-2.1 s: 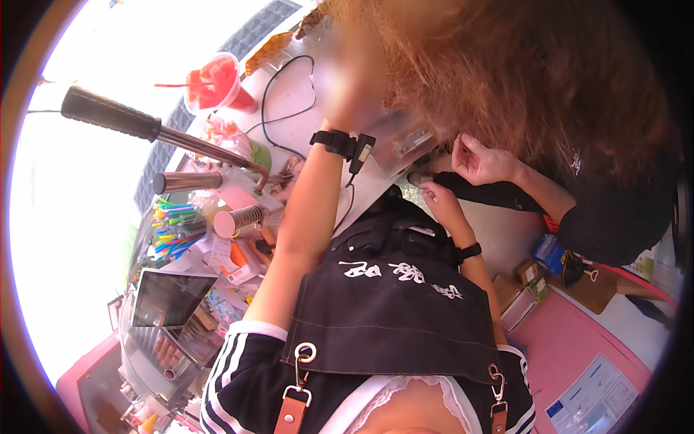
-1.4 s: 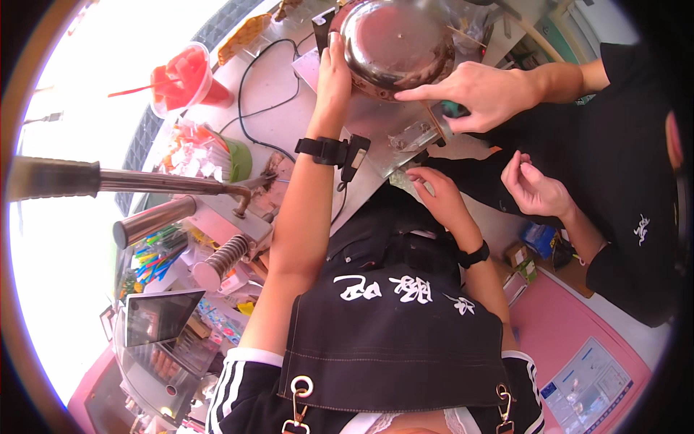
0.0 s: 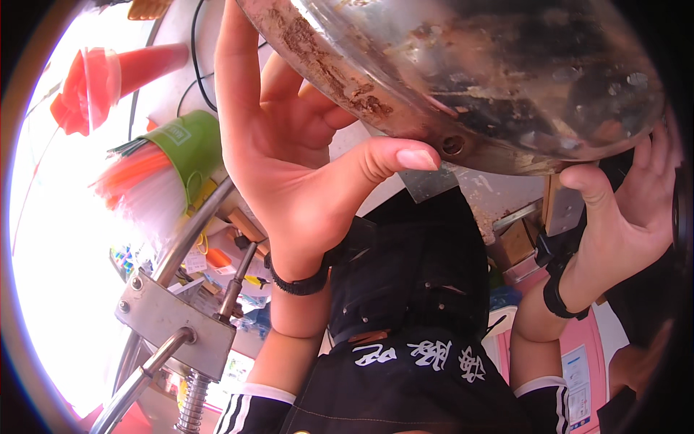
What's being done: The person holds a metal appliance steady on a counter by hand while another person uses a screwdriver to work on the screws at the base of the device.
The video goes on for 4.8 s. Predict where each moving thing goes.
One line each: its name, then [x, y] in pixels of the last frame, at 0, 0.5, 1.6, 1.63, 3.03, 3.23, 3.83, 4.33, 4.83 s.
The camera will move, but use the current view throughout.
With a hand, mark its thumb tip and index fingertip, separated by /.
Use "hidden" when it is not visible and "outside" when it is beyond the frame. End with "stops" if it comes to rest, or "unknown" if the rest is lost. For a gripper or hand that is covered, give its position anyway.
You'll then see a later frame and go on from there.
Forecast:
round steel waffle maker cover: [477, 65] [485, 54] outside outside outside outside outside outside outside
left hand: [427, 143]/[242, 9] [446, 139]/[252, 0] [398, 5]/outside outside outside outside outside outside outside

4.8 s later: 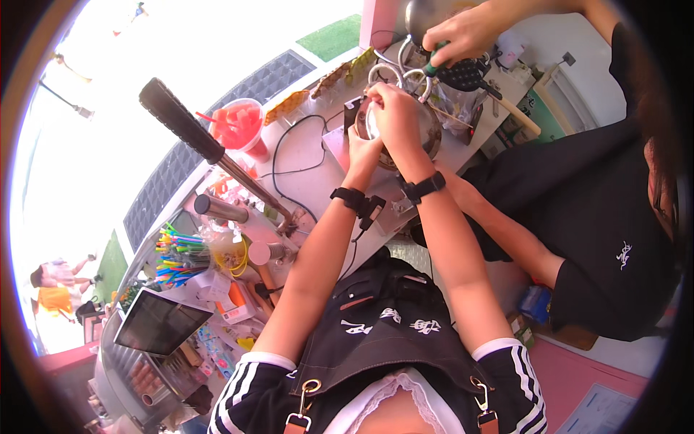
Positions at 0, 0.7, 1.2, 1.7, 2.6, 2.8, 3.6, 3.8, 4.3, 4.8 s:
left hand: [392, 126]/[366, 116] [399, 132]/[370, 122] [396, 141]/[360, 130] [401, 137]/[366, 128] [398, 132]/[368, 124] [396, 131]/[367, 124] [391, 130]/[366, 123] stops
right hand: [375, 102]/[375, 95] [362, 212]/[363, 205] [354, 147]/[359, 129] [362, 181]/[363, 171] [374, 193]/[372, 183] [364, 191]/[366, 183] [422, 178]/[424, 167] [433, 168]/[434, 154] [435, 158]/[449, 129] [402, 247]/[397, 247]

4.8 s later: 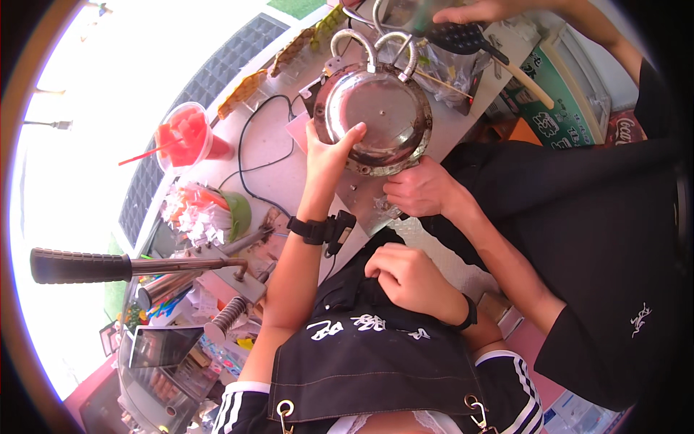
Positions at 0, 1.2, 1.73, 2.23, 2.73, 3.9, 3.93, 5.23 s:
left hand: [361, 122]/[331, 111] [362, 122]/[333, 110] [364, 133]/[331, 119] [359, 147]/[318, 136] [361, 138]/[328, 122] [360, 116]/[335, 105] [359, 117]/[334, 106] [368, 125]/[337, 113]
right hand: [381, 271]/[375, 271] [356, 285]/[338, 278] [383, 256]/[369, 248] [383, 248]/[372, 241] [439, 162]/[444, 134] [390, 247]/[384, 234] [390, 248]/[384, 235] [355, 173]/[344, 130]

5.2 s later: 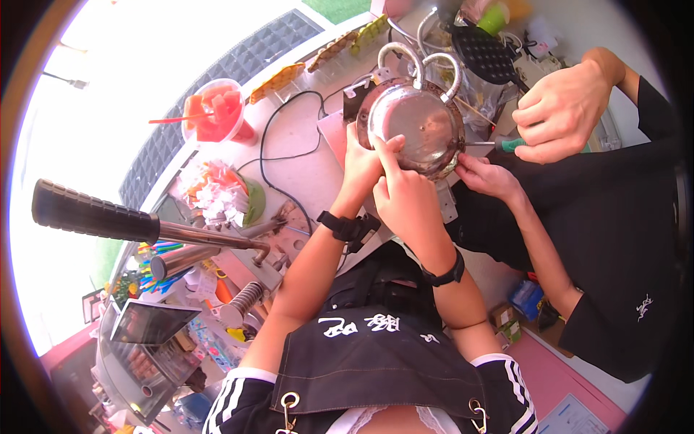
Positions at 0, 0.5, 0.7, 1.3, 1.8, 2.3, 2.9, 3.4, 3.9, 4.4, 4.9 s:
right hand: [385, 178]/[381, 135] [406, 225]/[399, 202] [409, 228]/[402, 209] [412, 231]/[404, 216] [411, 232]/[404, 220] [411, 231]/[404, 221] [411, 231]/[402, 222] [413, 236]/[406, 224] [439, 227]/[437, 214] [452, 197]/[451, 177] [433, 180]/[466, 132]

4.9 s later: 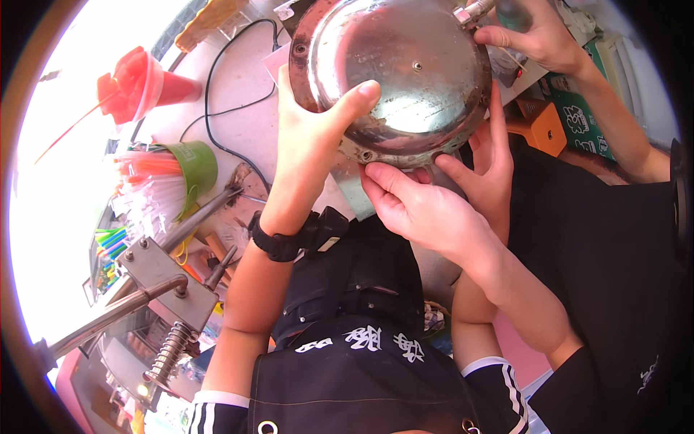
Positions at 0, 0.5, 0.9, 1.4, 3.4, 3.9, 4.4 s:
right hand: [433, 150]/[491, 78] [419, 157]/[487, 78] [459, 133]/[489, 86] [472, 152]/[490, 114] [458, 107]/[468, 75] [465, 112]/[473, 77] [397, 158]/[401, 104]

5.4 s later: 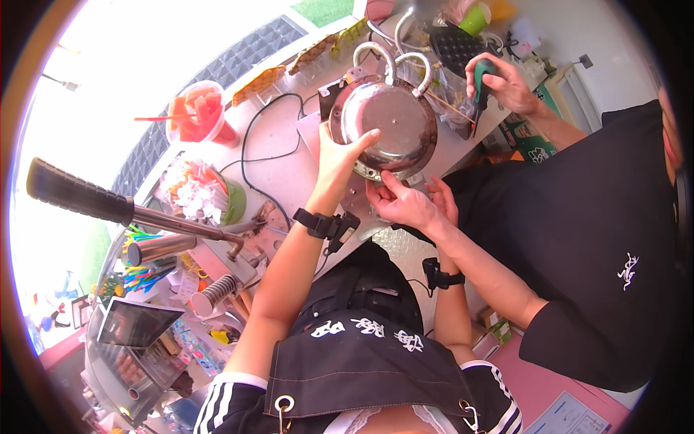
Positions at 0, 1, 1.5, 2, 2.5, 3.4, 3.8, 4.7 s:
right hand: [433, 191]/[430, 174] [432, 219]/[440, 204] [400, 263]/[404, 245] [399, 271]/[402, 255] [392, 275]/[396, 259] [339, 203]/[340, 187] [334, 192]/[344, 179] [362, 234]/[363, 229]

